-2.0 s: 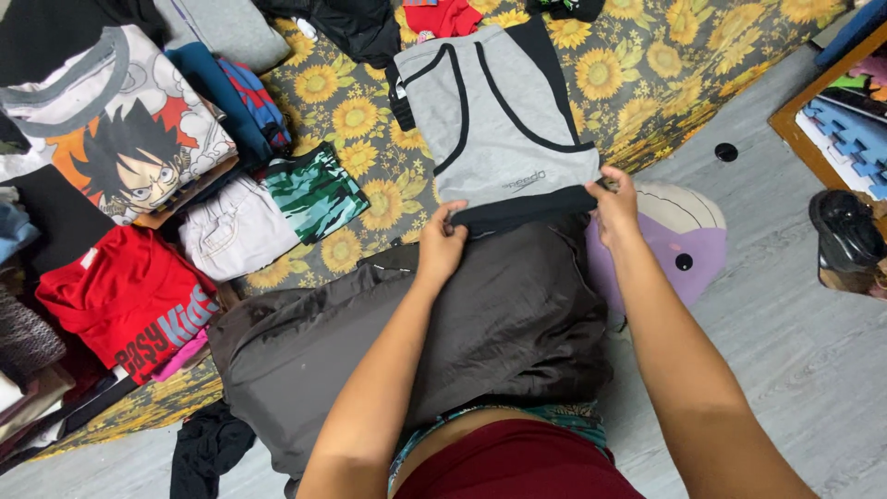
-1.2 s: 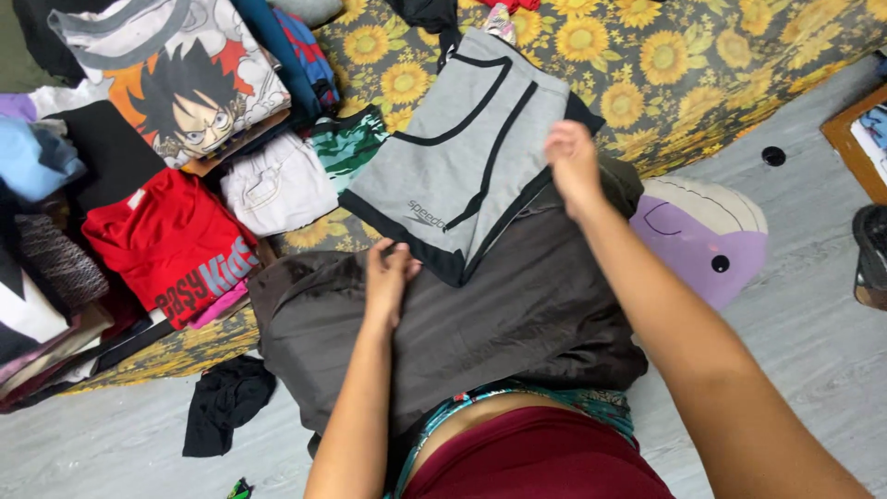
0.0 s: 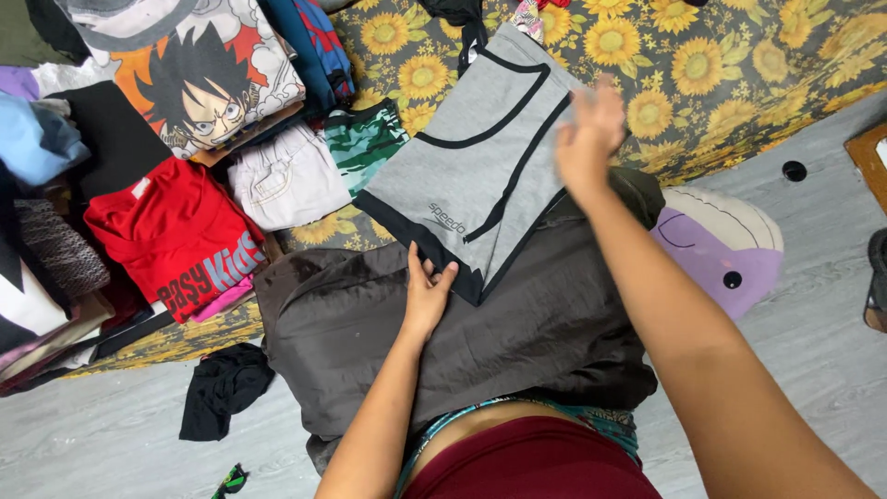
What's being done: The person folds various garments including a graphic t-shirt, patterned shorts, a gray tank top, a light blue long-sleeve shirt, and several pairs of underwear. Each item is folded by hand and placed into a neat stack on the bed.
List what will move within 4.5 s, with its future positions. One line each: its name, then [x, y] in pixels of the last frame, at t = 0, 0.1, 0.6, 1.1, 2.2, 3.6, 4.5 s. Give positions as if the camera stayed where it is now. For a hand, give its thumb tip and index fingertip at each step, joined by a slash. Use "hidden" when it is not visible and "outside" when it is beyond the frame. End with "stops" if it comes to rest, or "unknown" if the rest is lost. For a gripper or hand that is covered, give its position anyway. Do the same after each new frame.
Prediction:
gray tank top with black trim: [488, 159] [488, 159] [490, 161] [499, 153] [521, 210] [531, 191] [411, 174]
left hand: [454, 267]/[411, 243] [452, 266]/[413, 242] [420, 246]/[368, 231] [417, 212]/[388, 208] [421, 223]/[417, 214] [473, 204]/[451, 192] [386, 205]/[358, 150]
right hand: [565, 130]/[571, 93] [519, 146]/[521, 107] [479, 215]/[471, 182] [443, 310]/[440, 251] [595, 218]/[561, 192] [582, 197]/[623, 165] [522, 210]/[507, 207]

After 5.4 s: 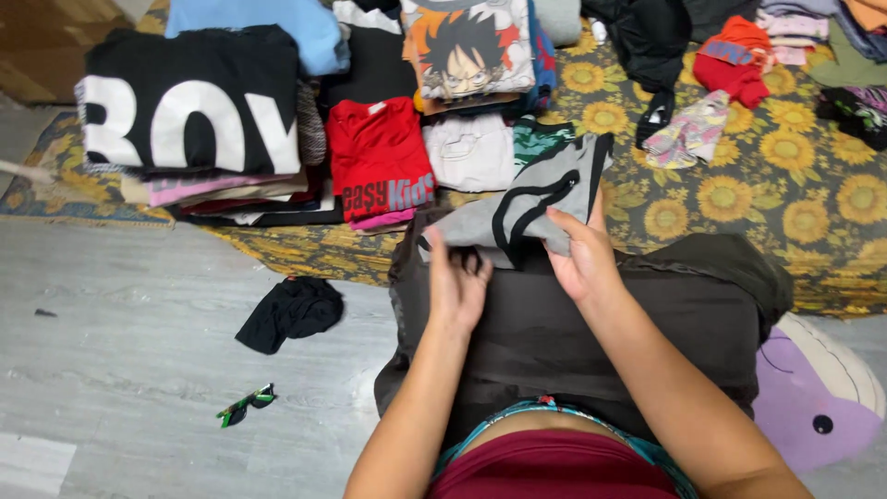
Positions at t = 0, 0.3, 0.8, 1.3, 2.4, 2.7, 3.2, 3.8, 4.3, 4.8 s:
gray tank top with black trim: [527, 205] [510, 183] [340, 51] [203, 77] [185, 59] [186, 55] [232, 80] stops
left hand: [427, 233]/[455, 226] [420, 228]/[464, 216] [271, 25]/[292, 5] [170, 102]/[193, 88] [206, 53]/[118, 52] [218, 63]/[132, 61] [211, 81]/[119, 85] [554, 198]/[562, 181] [623, 242]/[629, 228] [655, 237]/[658, 235]
right hand: [551, 214]/[580, 166] [521, 211]/[554, 151] [537, 222]/[551, 176] [540, 251]/[541, 227] [524, 266]/[523, 246] [522, 259]/[520, 239] [533, 245]/[530, 225] [700, 194]/[688, 183] [827, 200]/[819, 187] [844, 189]/[840, 182]

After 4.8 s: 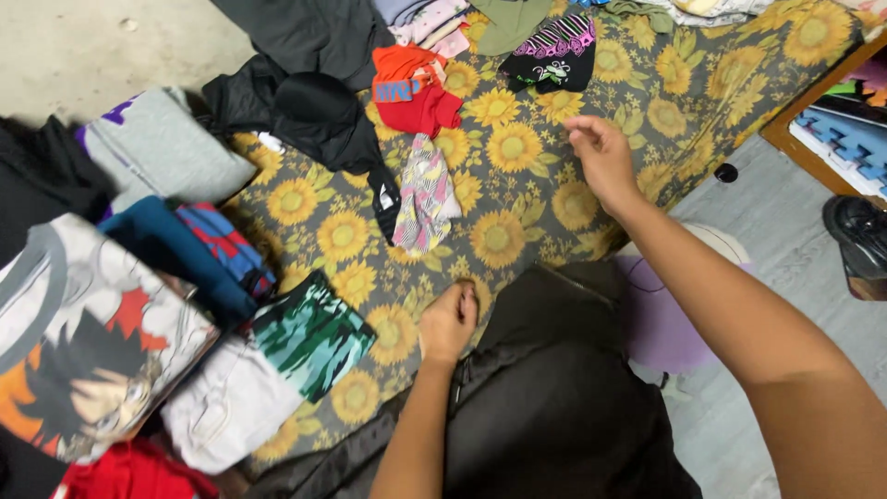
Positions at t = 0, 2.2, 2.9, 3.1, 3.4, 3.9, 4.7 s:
light blue pants: [402, 10] [445, 63] [475, 301] [460, 344] [475, 488] outside outside
left hand: [470, 295]/[470, 288] [470, 300]/[470, 293] [402, 319]/[364, 265] [398, 335]/[375, 283] [404, 359]/[391, 344] [385, 488]/[358, 471] unknown
right hand: [572, 133]/[564, 125] outside [416, 332]/[382, 324] [398, 361]/[368, 352] [416, 394]/[379, 383] outside [579, 300]/[543, 235]

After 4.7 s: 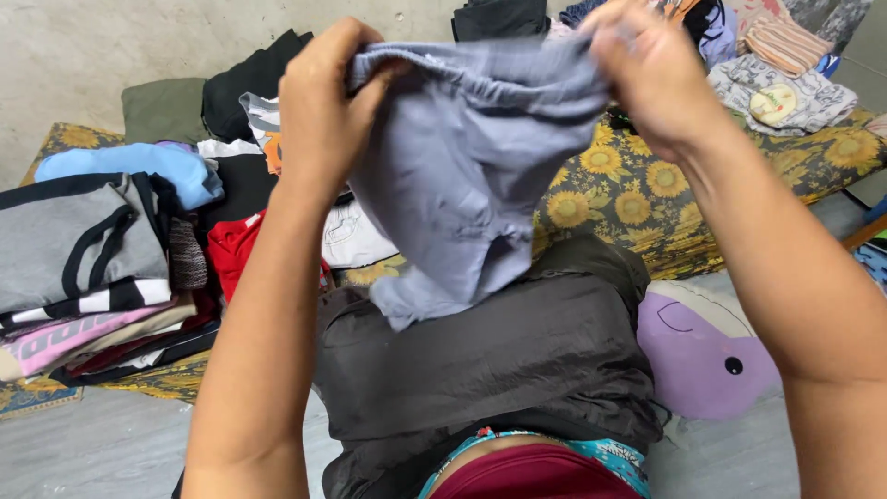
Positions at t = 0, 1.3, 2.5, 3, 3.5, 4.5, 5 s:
light blue pants: [464, 166] [590, 94] [488, 214] [465, 229] [487, 228] [496, 248] [493, 233]
left hand: [398, 64]/[365, 51] [410, 28]/[408, 35] [432, 276]/[429, 242] [376, 277]/[371, 244] [394, 291]/[386, 255] [407, 238]/[396, 221] [418, 239]/[420, 234]
right hand: [583, 64]/[579, 50] [683, 133]/[688, 127] [485, 278]/[471, 236] [624, 248]/[618, 232] [727, 177]/[718, 171] [473, 216]/[460, 211] [445, 225]/[424, 220]

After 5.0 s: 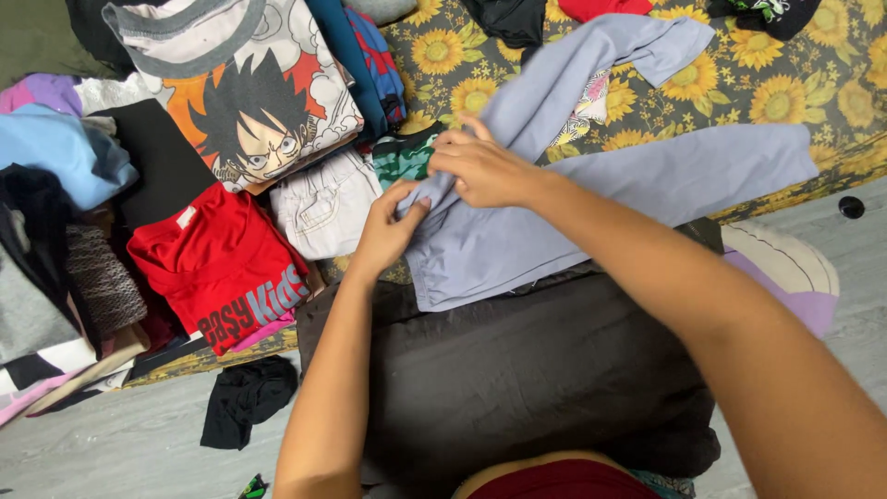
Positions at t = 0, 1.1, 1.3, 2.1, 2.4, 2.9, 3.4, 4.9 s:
light blue pants: [534, 194] [588, 206] [585, 202] [604, 203] [611, 205] [595, 206] [580, 190] [492, 218]
left hand: [427, 203]/[429, 193] [406, 262]/[411, 253] [412, 274]/[416, 262] [418, 289]/[428, 272] [425, 310]/[428, 292] [422, 279]/[387, 257] [361, 247]/[352, 214] [379, 253]/[374, 226]
right hand: [465, 177]/[434, 171] [644, 116]/[657, 105] [626, 122]/[633, 98] [754, 152]/[763, 148] [776, 176]/[767, 174] [741, 154]/[737, 153] [757, 135]/[759, 102] [609, 189]/[623, 167]

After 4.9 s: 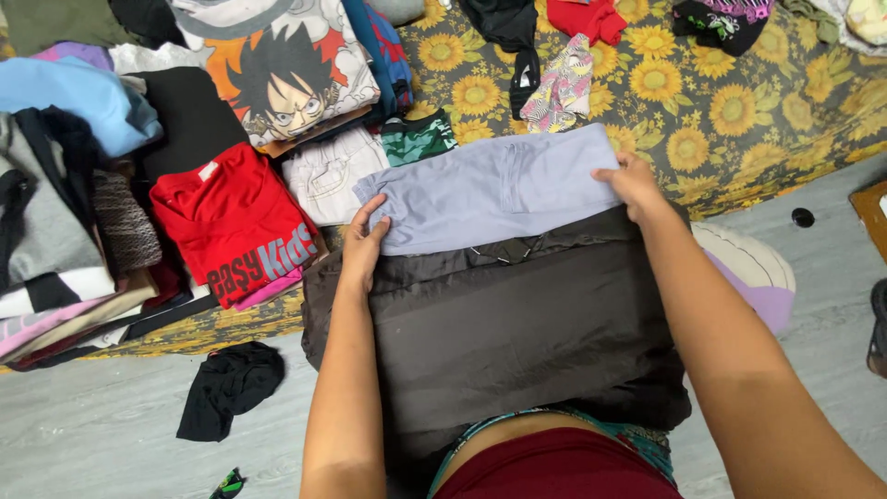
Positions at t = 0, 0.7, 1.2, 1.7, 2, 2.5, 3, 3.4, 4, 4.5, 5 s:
light blue pants: [492, 187] [428, 194] [425, 196] [398, 214] [164, 172] [216, 199] [206, 209] stops
left hand: [390, 220]/[386, 197] [396, 210]/[389, 198] [398, 215]/[372, 200] [385, 225]/[400, 211] [185, 211]/[209, 161] [258, 229]/[265, 212] [301, 233]/[330, 215] [393, 218]/[405, 206] [466, 225]/[468, 216] [466, 215]/[469, 211] [464, 215]/[465, 213]
right hand: [591, 172]/[603, 156] [423, 229]/[413, 196] [455, 248]/[448, 211] [469, 238]/[473, 198] [474, 236]/[476, 198] [475, 237]/[475, 203] [474, 236]/[475, 204] [482, 216]/[481, 197] [543, 127]/[537, 118] [567, 44]/[564, 31] [652, 40]/[669, 23]

